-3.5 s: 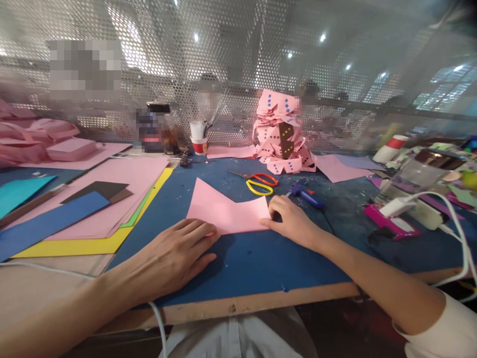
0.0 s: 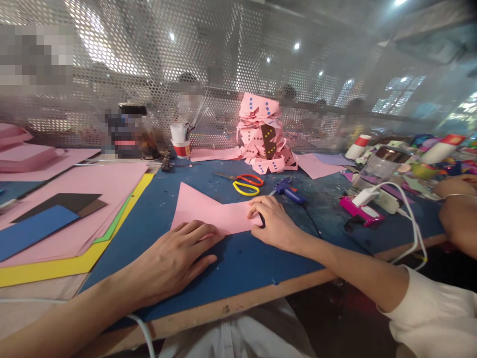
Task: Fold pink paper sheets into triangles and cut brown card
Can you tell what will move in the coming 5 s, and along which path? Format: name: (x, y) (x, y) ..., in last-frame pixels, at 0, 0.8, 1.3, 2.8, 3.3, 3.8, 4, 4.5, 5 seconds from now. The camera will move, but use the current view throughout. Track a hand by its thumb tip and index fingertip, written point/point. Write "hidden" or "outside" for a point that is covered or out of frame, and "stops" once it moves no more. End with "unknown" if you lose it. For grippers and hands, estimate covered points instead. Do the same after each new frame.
left hand: (214, 257)/(226, 238) (213, 257)/(227, 238) (221, 251)/(230, 239) (200, 253)/(214, 241) (187, 253)/(204, 240) (190, 253)/(206, 242) (185, 254)/(201, 242) (172, 256)/(189, 244) (164, 259)/(182, 246)
right hand: (259, 226)/(251, 219) (265, 222)/(254, 219) (251, 230)/(244, 232) stops

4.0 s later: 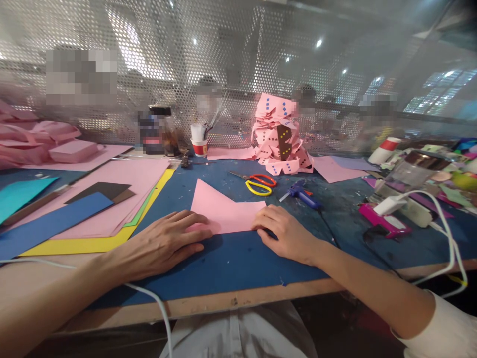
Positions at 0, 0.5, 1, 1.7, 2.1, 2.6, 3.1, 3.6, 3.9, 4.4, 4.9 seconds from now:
left hand: (199, 244)/(213, 236) (188, 245)/(203, 236) (181, 247)/(196, 237) (175, 246)/(188, 242) (174, 247)/(186, 243) (196, 226)/(205, 209) (209, 227)/(215, 205) (207, 219)/(213, 202) (204, 218)/(214, 206) (198, 208)/(205, 202) (195, 199)/(200, 192)
right hand: (262, 230)/(254, 231) (262, 229)/(254, 231) (262, 229)/(253, 231) (263, 230)/(254, 232) (263, 230)/(254, 233) (262, 229)/(253, 232) (248, 220)/(243, 202) (245, 218)/(241, 204) (247, 214)/(240, 208) (246, 211)/(241, 200) (247, 213)/(245, 194)

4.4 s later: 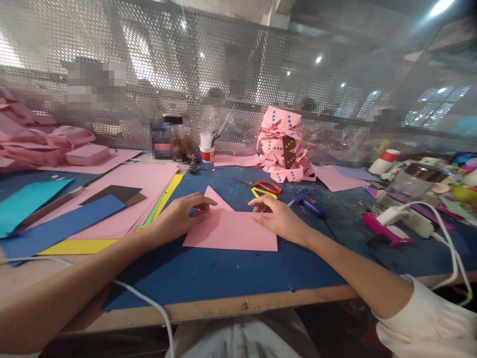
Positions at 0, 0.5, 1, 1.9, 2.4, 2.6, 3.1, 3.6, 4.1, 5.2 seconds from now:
folded pink paper sheet: (231, 227) (229, 221) (228, 213) (225, 214) (229, 216) (228, 213) (229, 212) (235, 212) (232, 202) (240, 206)
left hand: (208, 213)/(215, 206) (207, 204)/(210, 197) (206, 200)/(205, 190) (204, 209)/(212, 202) (207, 199)/(210, 202) (201, 192)/(208, 184) (217, 232)/(229, 228) (227, 225)/(231, 224) (239, 222)/(240, 221) (242, 222)/(240, 219)
right hand: (255, 216)/(250, 206) (255, 219)/(253, 200) (260, 211)/(256, 195) (267, 206)/(263, 207) (263, 204)/(261, 197) (264, 205)/(262, 185) (252, 219)/(251, 220) (249, 221)/(249, 222) (247, 224)/(248, 221) (266, 220)/(254, 218)

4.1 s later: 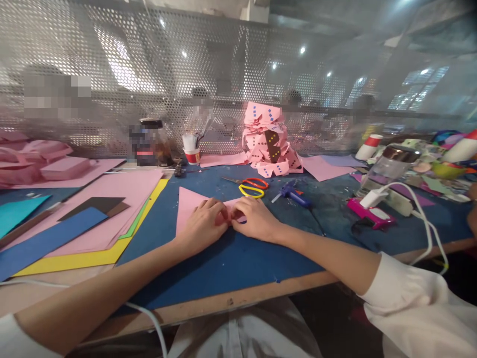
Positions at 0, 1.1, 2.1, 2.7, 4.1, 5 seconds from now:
folded pink paper sheet: (216, 202) (226, 205) (224, 204) (225, 204) (222, 207) (222, 208)
left hand: (225, 221)/(226, 220) (228, 221)/(226, 218) (227, 222)/(241, 223) (226, 224)/(240, 225) (215, 226)/(231, 227) (212, 226)/(226, 229)
right hand: (233, 222)/(234, 219) (253, 217)/(240, 216) (261, 214)/(242, 216) stops

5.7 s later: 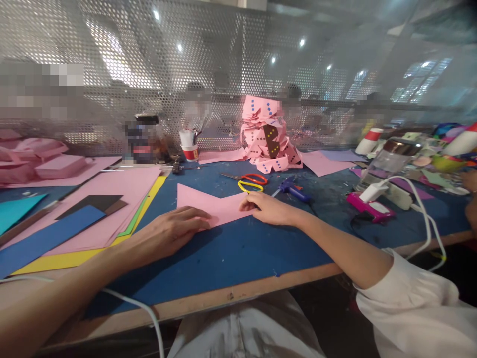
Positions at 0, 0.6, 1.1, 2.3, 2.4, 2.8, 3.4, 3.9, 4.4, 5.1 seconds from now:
left hand: (196, 228)/(213, 229) (190, 230)/(211, 228) (186, 230)/(211, 230) (165, 236)/(186, 238) (162, 236)/(185, 238) (154, 239)/(178, 241) (197, 228)/(211, 226) (206, 225)/(220, 225) (202, 219)/(209, 220) (204, 198)/(211, 196)
right hand: (258, 211)/(242, 212) (257, 211)/(242, 212) (257, 211)/(242, 212) (258, 211)/(242, 213) (258, 211)/(242, 212) (258, 212)/(242, 212) (246, 212)/(241, 211) (256, 211)/(242, 210) (257, 205)/(244, 206) (247, 202)/(233, 194)

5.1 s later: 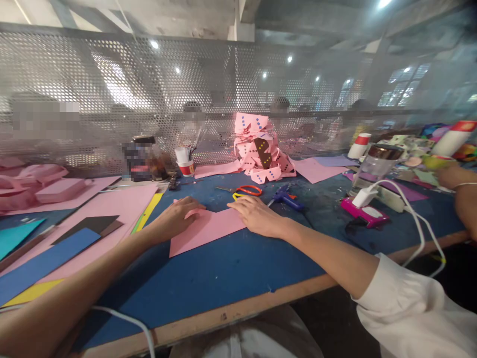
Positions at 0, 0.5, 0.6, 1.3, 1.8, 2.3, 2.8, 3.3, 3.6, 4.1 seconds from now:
folded pink paper sheet: (207, 228) (205, 237) (205, 236) (195, 250) (198, 256) (202, 260) stops
left hand: (199, 213)/(207, 210) (200, 215)/(200, 217) (196, 213)/(197, 216) (187, 226)/(192, 223) (172, 242)/(178, 240) (189, 225)/(191, 228) (222, 223)/(231, 220) stops
right hand: (242, 215)/(228, 208) (239, 211)/(234, 214) (241, 206)/(236, 210) (245, 197)/(245, 204) (249, 206)/(245, 207) (249, 209)/(245, 210) (248, 211)/(243, 213) stops

